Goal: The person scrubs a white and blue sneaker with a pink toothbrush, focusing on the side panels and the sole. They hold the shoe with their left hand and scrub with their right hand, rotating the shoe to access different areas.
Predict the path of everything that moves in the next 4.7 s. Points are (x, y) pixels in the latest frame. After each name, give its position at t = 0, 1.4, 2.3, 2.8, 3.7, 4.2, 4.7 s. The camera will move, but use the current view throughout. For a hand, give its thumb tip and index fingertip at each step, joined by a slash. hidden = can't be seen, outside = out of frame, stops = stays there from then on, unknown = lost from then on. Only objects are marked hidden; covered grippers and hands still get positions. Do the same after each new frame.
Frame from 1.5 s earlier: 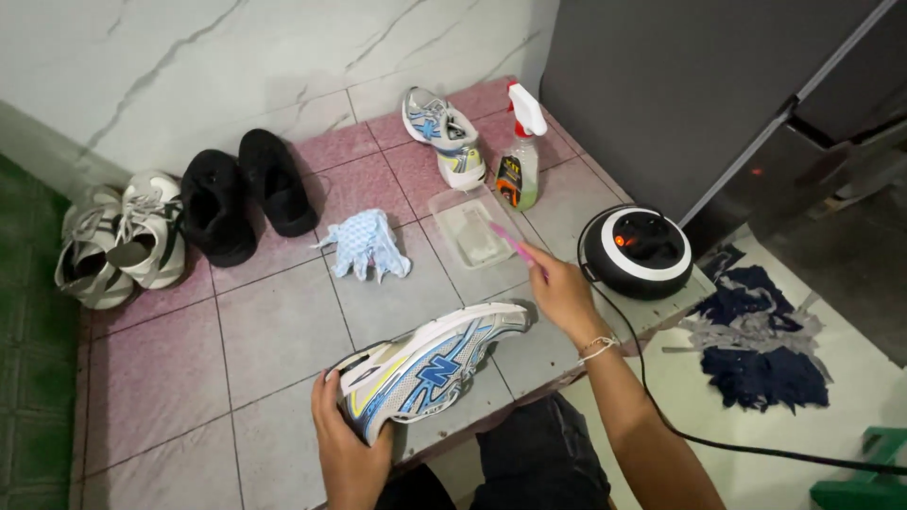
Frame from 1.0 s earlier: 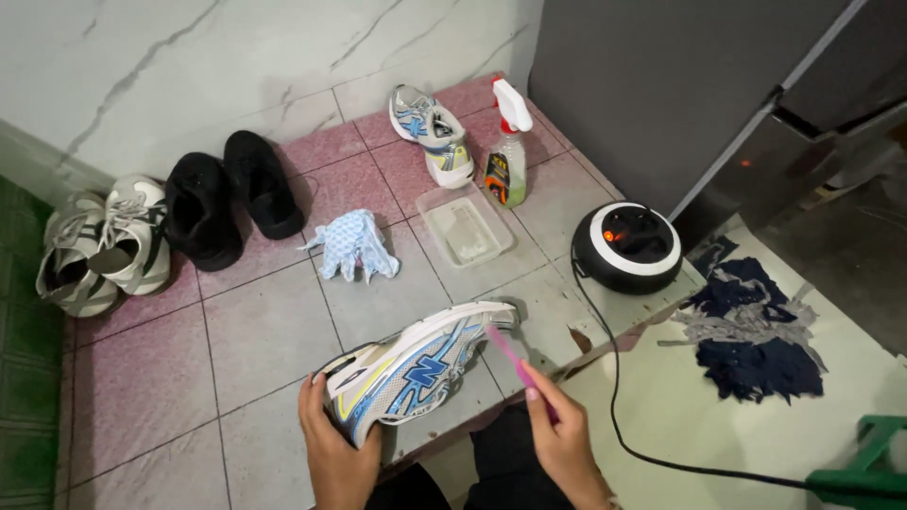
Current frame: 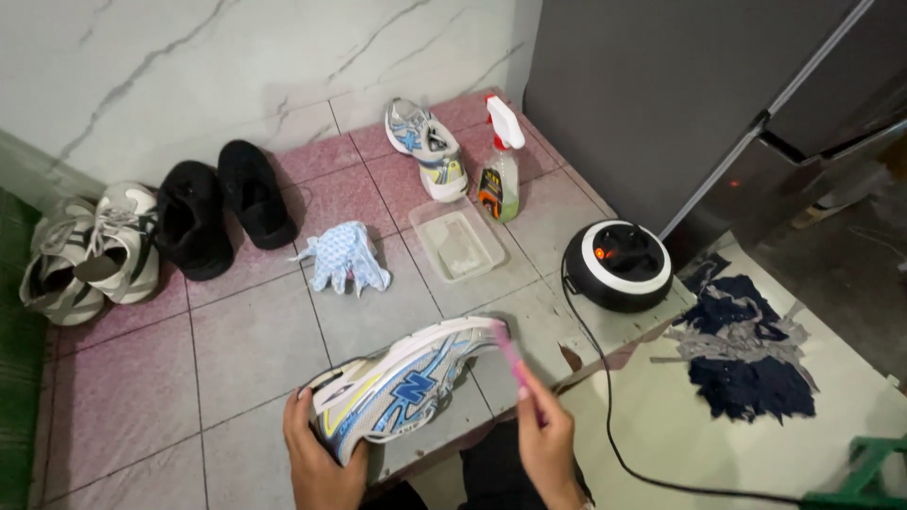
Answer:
pink toothbrush: (519, 370) (489, 374) (422, 431) (377, 425) (338, 409) (366, 396) (486, 285)
left hand: (360, 438)/(303, 392) (358, 439)/(306, 392) (366, 434)/(312, 390) (363, 431)/(304, 393) (361, 430)/(271, 406) (368, 430)/(278, 402) (367, 428)/(295, 394)
right hand: (521, 395)/(520, 364) (501, 398)/(495, 366) (447, 443)/(428, 411) (408, 440)/(367, 413) (368, 419)/(341, 399) (396, 414)/(362, 391) (498, 302)/(489, 280)

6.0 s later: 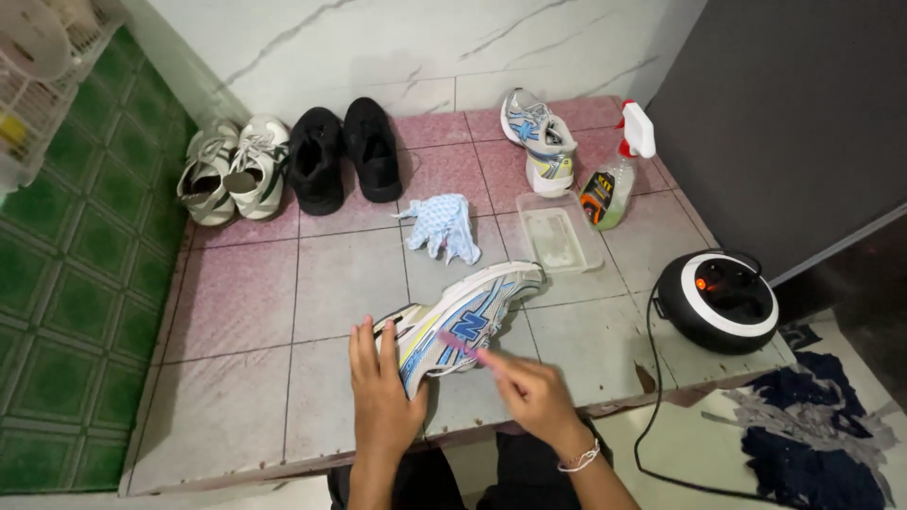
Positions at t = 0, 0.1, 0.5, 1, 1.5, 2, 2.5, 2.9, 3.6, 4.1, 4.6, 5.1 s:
white and blue sneaker: (456, 320) (455, 320) (456, 319) (448, 307) (440, 284) stops
pink toothbrush: (479, 354) (504, 338) (491, 353) (491, 330) (486, 293) (486, 285) (481, 297) (503, 273) (476, 301) (460, 318) (449, 327) (467, 308)
left hand: (424, 374)/(388, 323) (423, 375)/(388, 323) (425, 376)/(389, 323) (418, 360)/(391, 308) (412, 333)/(383, 281) stops
right hand: (505, 368)/(486, 342) (509, 366)/(492, 341) (503, 371)/(490, 344) (499, 352)/(486, 327) (477, 315)/(467, 303) (490, 308)/(478, 288) (495, 307)/(486, 288) (503, 299)/(494, 277) (487, 314)/(477, 299) (478, 324)/(469, 319) (474, 333)/(461, 329) (484, 324)/(468, 309)

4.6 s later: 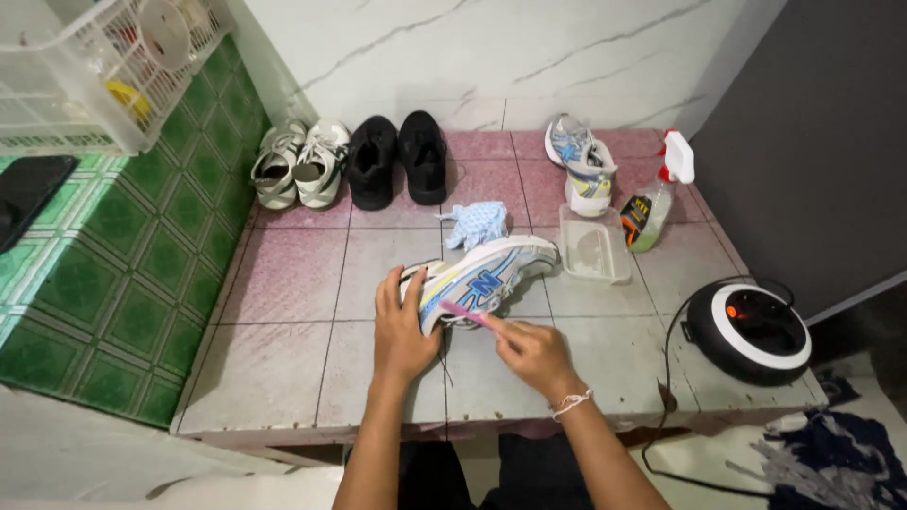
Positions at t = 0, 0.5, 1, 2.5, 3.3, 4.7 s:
pink toothbrush: (480, 320) (499, 306) (510, 294) (516, 293) (599, 268) (493, 317)
left hand: (441, 326)/(422, 269) (442, 324)/(422, 271) (442, 325)/(422, 270) (451, 318)/(442, 282) stops
right hand: (504, 329)/(492, 323) (514, 323)/(500, 306) (515, 319)/(507, 311) (521, 316)/(512, 295) (595, 291)/(601, 263) (512, 332)/(496, 310)

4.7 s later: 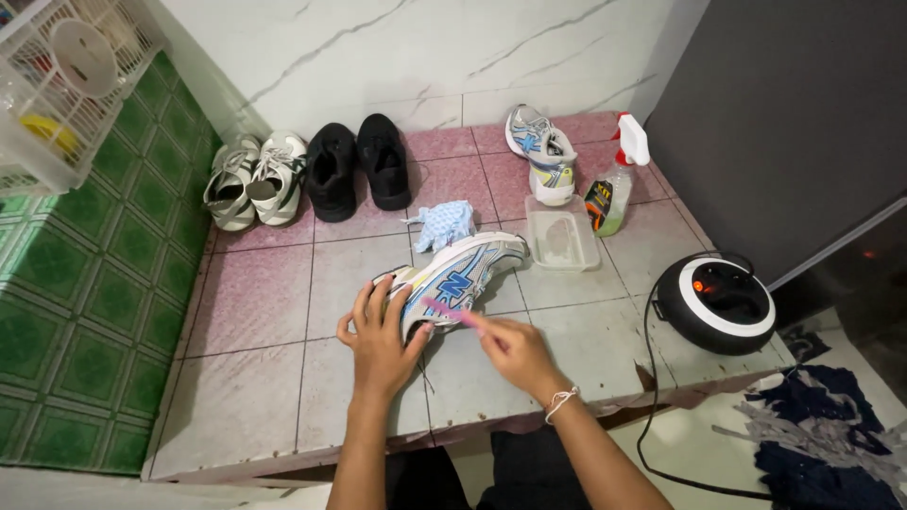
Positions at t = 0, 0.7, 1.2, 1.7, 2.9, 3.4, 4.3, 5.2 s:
pink toothbrush: (466, 319) (473, 313) (473, 312) (476, 304) (533, 284) (575, 262) (458, 321) (471, 316)
left hand: (431, 325)/(410, 290) (436, 334)/(410, 289) (436, 336)/(410, 290) (454, 349)/(418, 295) (413, 302)/(422, 302) (409, 305)/(420, 302) (417, 335)/(395, 281) (414, 332)/(397, 283)
right hand: (487, 331)/(468, 311) (490, 327)/(477, 309) (491, 327)/(478, 307) (495, 324)/(481, 302) (533, 301)/(530, 275) (570, 292)/(566, 264) (486, 334)/(465, 315) (491, 329)/(470, 308)

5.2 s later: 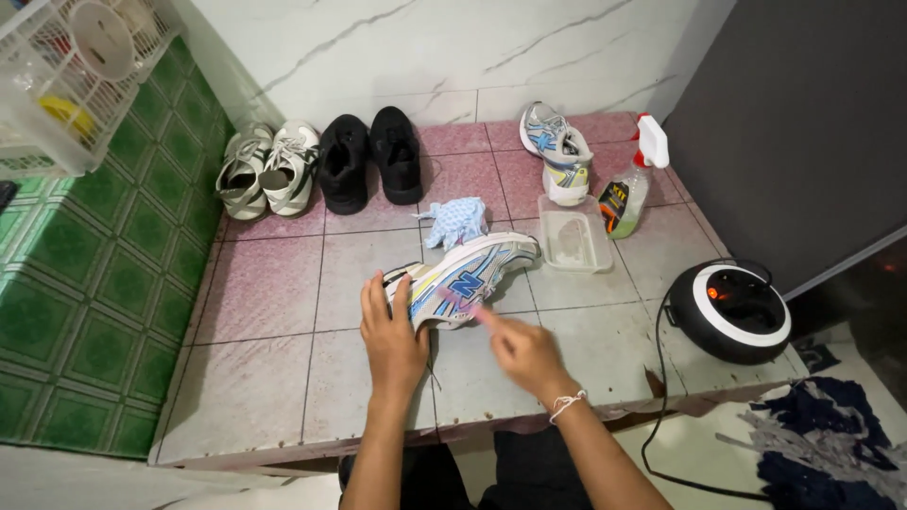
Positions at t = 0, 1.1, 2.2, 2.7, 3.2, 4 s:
pink toothbrush: (479, 313) (504, 287) (522, 284) (502, 295) (484, 305) (485, 305)
right hand: (499, 327)/(478, 306) (508, 319)/(495, 303) (528, 311)/(523, 283) (508, 324)/(494, 294) (501, 325)/(483, 302) (495, 331)/(477, 313)

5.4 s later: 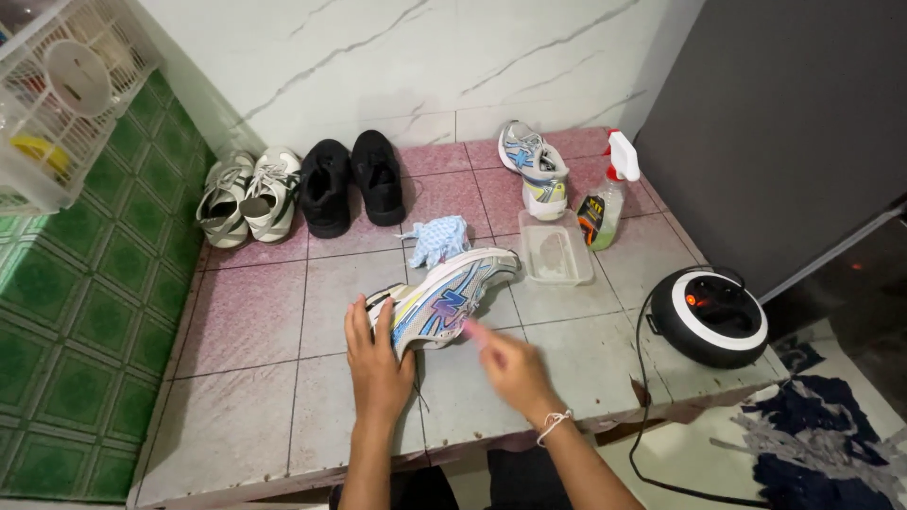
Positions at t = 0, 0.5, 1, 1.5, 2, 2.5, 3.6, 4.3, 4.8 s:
pink toothbrush: (472, 330) (480, 316) (470, 330) (451, 348) (461, 340) (486, 318) (458, 344) (455, 341) (466, 335)
right hand: (479, 350)/(462, 323) (485, 348)/(468, 325) (486, 350)/(469, 327) (472, 359)/(452, 342) (478, 356)/(462, 331) (487, 345)/(475, 324) (478, 353)/(464, 334) stops

